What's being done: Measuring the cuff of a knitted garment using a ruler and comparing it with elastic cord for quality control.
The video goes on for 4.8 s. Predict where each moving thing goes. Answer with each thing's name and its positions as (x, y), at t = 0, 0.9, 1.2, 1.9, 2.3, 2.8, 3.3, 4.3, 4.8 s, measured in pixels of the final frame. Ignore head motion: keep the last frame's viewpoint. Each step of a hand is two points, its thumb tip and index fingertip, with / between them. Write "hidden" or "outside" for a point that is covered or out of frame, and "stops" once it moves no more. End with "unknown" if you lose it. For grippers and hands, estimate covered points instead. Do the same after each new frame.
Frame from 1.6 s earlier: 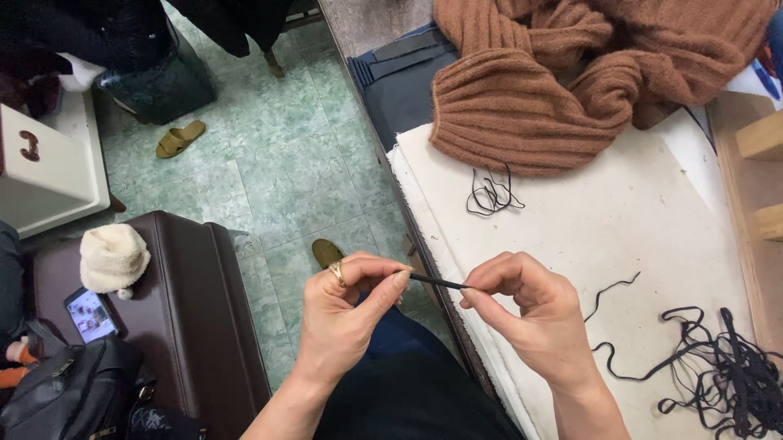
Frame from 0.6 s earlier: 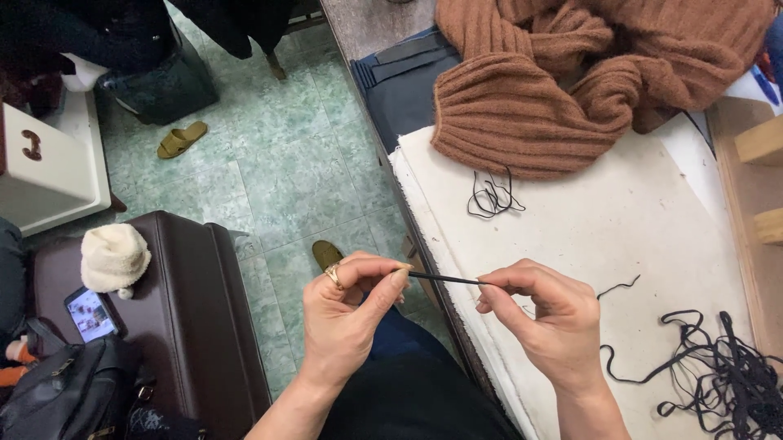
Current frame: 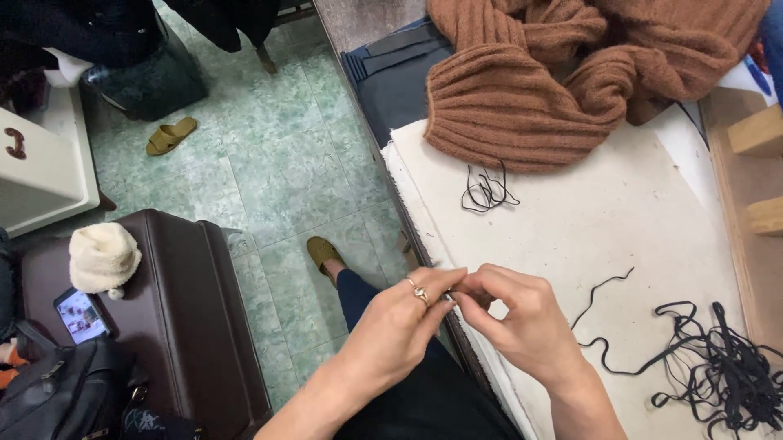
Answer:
small bunch of black elastic scraps: (487, 189) (487, 189) (487, 189) (487, 189) (487, 189) (487, 189) (487, 189) (475, 188) (447, 226)
small white tailor's chalk: hidden (535, 290) (521, 289) (477, 284) (457, 294) (453, 303) (466, 293) (569, 243) (569, 243)
left hand: (450, 304)/(464, 270) (429, 287)/(428, 298) (435, 289)/(436, 297) (448, 296)/(448, 301) (448, 299)/(450, 303) (442, 294)/(443, 300) (432, 283)/(432, 292) (403, 248)/(405, 253) (466, 205)/(468, 224)
right hand: (460, 296)/(464, 299) (554, 285)/(550, 290) (537, 294)/(536, 298) (483, 291)/(491, 287) (466, 295)/(466, 293) (463, 304)/(463, 300) (472, 298)/(473, 297) (485, 203)/(480, 201) (457, 245)/(453, 247)

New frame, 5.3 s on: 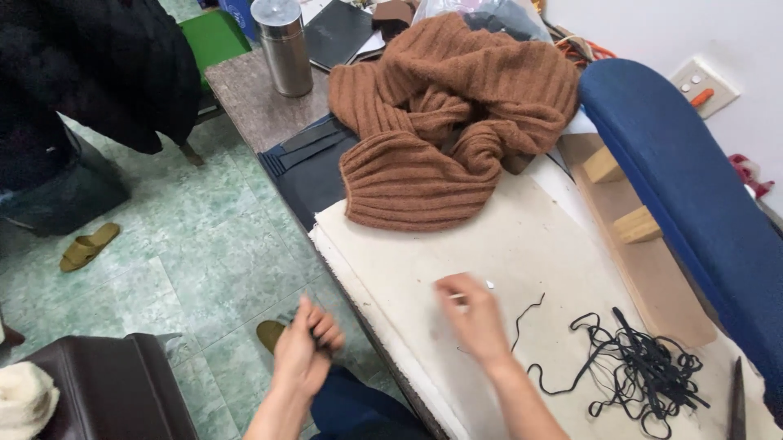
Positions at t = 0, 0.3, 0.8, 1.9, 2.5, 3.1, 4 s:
small bunch of black elastic scraps: (306, 330) (257, 380) (219, 349) (238, 171) (191, 320) (411, 261) (545, 224)
brown ribbed knit sweater: (450, 120) (450, 120) (450, 120) (429, 113) (438, 123) (453, 108) (464, 117)
left hand: (304, 293)/(310, 327) (256, 340)/(269, 374) (238, 325)/(245, 357) (262, 166)/(253, 193) (213, 302)/(210, 339) (438, 253)/(419, 273) (409, 171)/(406, 160)
right hand: (441, 293)/(434, 289) (490, 288)/(490, 288) (446, 234)/(454, 214) (448, 216)/(455, 221) (480, 250)/(473, 236) (517, 264)/(508, 259) (531, 283)/(515, 286)

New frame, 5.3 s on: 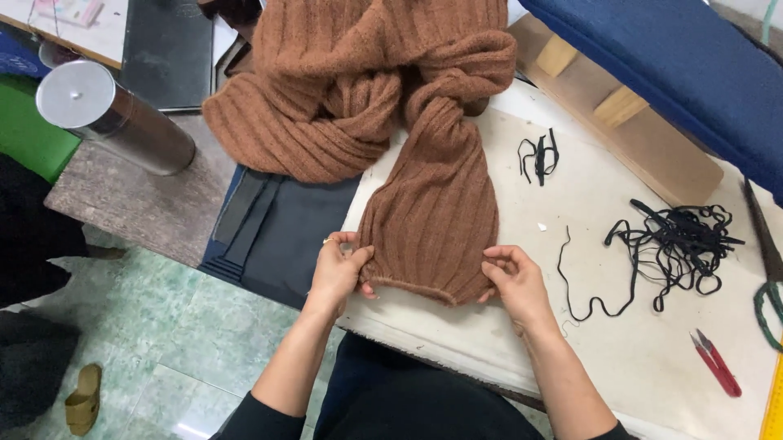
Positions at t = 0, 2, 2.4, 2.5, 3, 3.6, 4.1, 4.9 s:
yellow ruler: (778, 403) (778, 403) (778, 403) (778, 403) (778, 403) outside outside (567, 265)
right hand: (482, 265)/(486, 254) (490, 276)/(478, 269) (553, 228)/(552, 219) (547, 226)/(549, 219) (616, 236)/(617, 231) outside outside (637, 283)/(624, 278)

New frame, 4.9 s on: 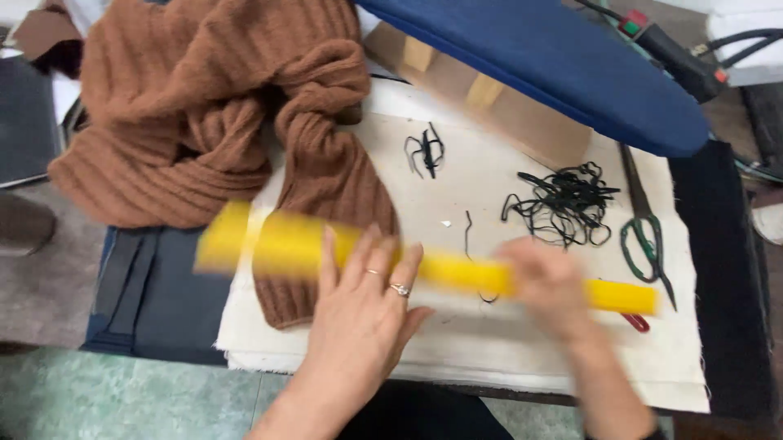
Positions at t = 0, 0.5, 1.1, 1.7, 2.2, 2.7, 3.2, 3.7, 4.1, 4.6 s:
small white tailor's chalk: (447, 224) (447, 224) (442, 226) (346, 265) (314, 283) (320, 269) (312, 235) (303, 246) (272, 264) (270, 262)
yellow ruler: (422, 266) (257, 368) (162, 420) (174, 437) outside outside (204, 394) (238, 387) (241, 388) (246, 383)
left hand: (429, 311)/(414, 252) (249, 403)/(248, 394) (163, 383)/(168, 376) (196, 366)/(195, 354) (179, 393)/(185, 377) (241, 392)/(246, 386) (262, 337)/(236, 349) (264, 355)/(263, 362) (267, 357)/(271, 357) (271, 358)/(270, 354)
right hand: (515, 260)/(505, 257) (449, 203)/(445, 204) (443, 232)/(447, 229) (346, 272)/(337, 261) (313, 286)/(299, 278) (320, 276)/(315, 267) (309, 242)/(303, 236) (301, 248)/(295, 243) (270, 266)/(265, 261) (267, 265)/(265, 260)

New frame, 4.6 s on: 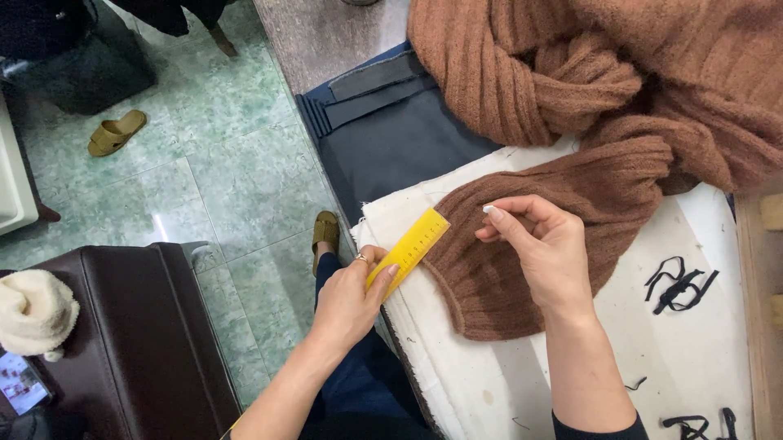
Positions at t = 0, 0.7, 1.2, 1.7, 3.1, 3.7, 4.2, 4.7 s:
small white tailor's chalk: (487, 209) (440, 210) (437, 210) (462, 207) (471, 218) (452, 224) (465, 223) (478, 221)
right hand: (492, 211)/(491, 205) (444, 213)/(446, 214) (449, 213)/(450, 224) (471, 210)/(470, 211) (478, 223)/(474, 211) (457, 228)/(455, 223) (461, 232)/(459, 237) (487, 228)/(479, 220)

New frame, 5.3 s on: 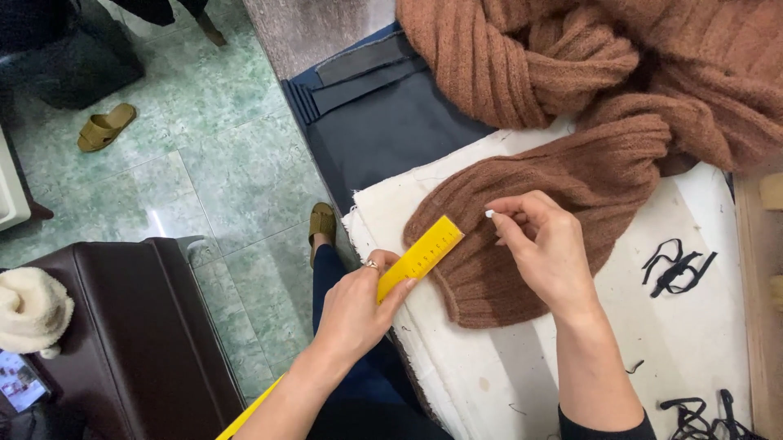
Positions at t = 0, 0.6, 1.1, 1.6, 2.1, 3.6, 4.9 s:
small white tailor's chalk: (489, 214) (481, 220) (478, 222) (467, 227) (464, 231) (486, 226) hidden
yellow ruler: (385, 287) (386, 284) (386, 283) (393, 278) (403, 272) (381, 242) (434, 210)
left hand: (407, 283)/(398, 267) (411, 276)/(402, 267) (412, 276)/(402, 267) (414, 277)/(400, 271) (414, 276)/(398, 269) (417, 235)/(389, 213) (441, 230)/(422, 187)
right hand: (499, 218)/(493, 207) (485, 227)/(478, 214) (483, 224)/(477, 215) (474, 230)/(470, 218) (467, 235)/(465, 231) (491, 230)/(486, 220) (465, 237)/(459, 230)

